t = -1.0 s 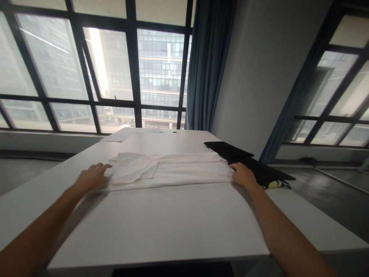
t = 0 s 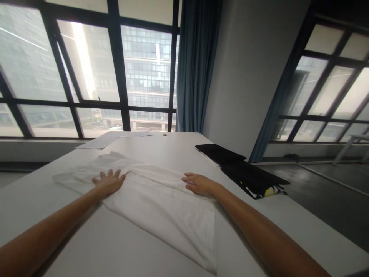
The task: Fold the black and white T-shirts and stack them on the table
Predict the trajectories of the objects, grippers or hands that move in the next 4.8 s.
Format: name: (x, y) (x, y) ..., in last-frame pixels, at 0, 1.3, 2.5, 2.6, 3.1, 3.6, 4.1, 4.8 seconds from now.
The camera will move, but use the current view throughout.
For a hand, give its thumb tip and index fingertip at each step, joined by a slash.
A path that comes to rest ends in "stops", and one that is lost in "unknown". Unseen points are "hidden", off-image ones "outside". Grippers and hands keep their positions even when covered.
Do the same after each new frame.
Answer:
large white T-shirt: (153, 192) (153, 189) (142, 210) (141, 195) (145, 189) (152, 192) (157, 198) (157, 198)
right hand: (188, 185)/(182, 178) (190, 192)/(185, 191) (183, 202)/(182, 204) (179, 190)/(178, 193) (177, 194)/(174, 185) (190, 210)/(190, 204) (183, 188)/(182, 174) (176, 195)/(175, 183)

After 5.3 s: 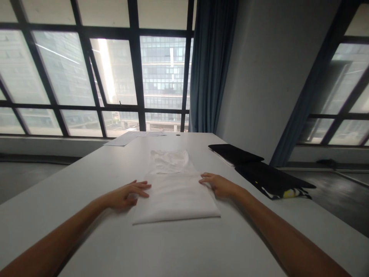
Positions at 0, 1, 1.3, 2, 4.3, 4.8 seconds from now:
large white T-shirt: (174, 190) (172, 182) (173, 182) (171, 181) (231, 154) (231, 154)
left hand: (139, 199)/(147, 196) (148, 183)/(147, 172) (147, 185)/(148, 178) (161, 176)/(157, 170) (161, 189)/(157, 180) (158, 192)/(157, 181)
right hand: (210, 191)/(198, 183) (197, 176)/(197, 171) (200, 181)/(198, 177) (181, 176)/(186, 170) (182, 186)/(184, 177) unknown

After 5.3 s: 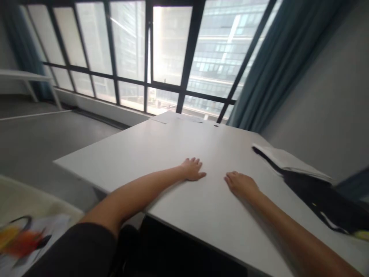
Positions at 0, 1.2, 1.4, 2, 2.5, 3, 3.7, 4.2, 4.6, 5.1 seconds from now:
plain black T-shirt: (326, 200) (341, 176) (227, 173) (231, 184) (222, 169) (236, 166) (233, 169) (197, 160) (163, 151) (163, 151)
black T-shirt with yellow and white print: (343, 229) (343, 229) (343, 229) (343, 229) (343, 229) (343, 229) (343, 229) (354, 210) (364, 200) (270, 182)
left hand: (207, 174)/(203, 164) (207, 171)/(206, 167) (214, 178)/(213, 171) (219, 162)/(215, 161) (208, 168)/(209, 163) (184, 137)/(184, 137) (206, 174)/(203, 167) unknown
right hand: (227, 176)/(227, 177) (354, 174)/(343, 176) (248, 180)/(240, 171) (279, 163)/(273, 167) (245, 179)/(245, 167) (297, 182)/(296, 177) (259, 179)/(252, 171) (322, 203)/(325, 198) (349, 171)/(338, 171) (301, 161)/(292, 162)

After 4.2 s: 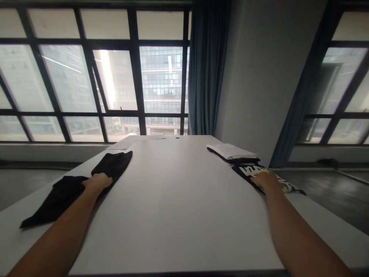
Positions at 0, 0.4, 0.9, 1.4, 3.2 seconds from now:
plain black T-shirt: (114, 183) (72, 188) stops
black T-shirt with yellow and white print: (262, 175) (251, 167) (176, 178) (158, 174) (93, 172)
right hand: (250, 177)/(252, 173) (245, 149)/(242, 152) (211, 153)/(211, 155) (210, 165)/(210, 172) (222, 167)/(222, 162)

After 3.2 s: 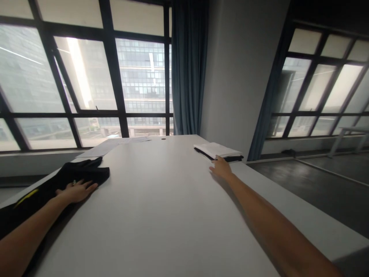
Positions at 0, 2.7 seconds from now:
large white T-shirt: (218, 150) (147, 225)
black T-shirt with yellow and white print: (49, 196) (12, 234)
left hand: (97, 183)/(91, 184) (132, 198)/(131, 181)
right hand: (210, 168)/(210, 163) (201, 192)/(197, 178)

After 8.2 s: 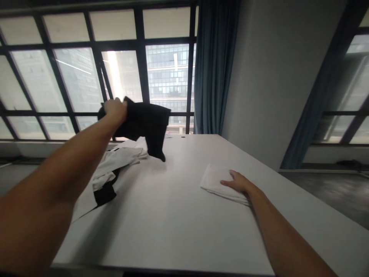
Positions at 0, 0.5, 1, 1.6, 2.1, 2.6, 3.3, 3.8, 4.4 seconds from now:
black T-shirt with pink print: hidden (93, 169) (101, 169) stops
small white T-shirt: (222, 183) (218, 182) (193, 185) (191, 182) (170, 142) (103, 147) (181, 177) (178, 186) (184, 179)
right hand: (221, 181)/(228, 170) (220, 178)/(221, 176) (196, 167)/(194, 170) (215, 195)/(211, 177) (211, 170)/(209, 159) (206, 185)/(203, 178) (202, 183)/(197, 172) (200, 180)/(200, 182) (219, 166)/(222, 169)

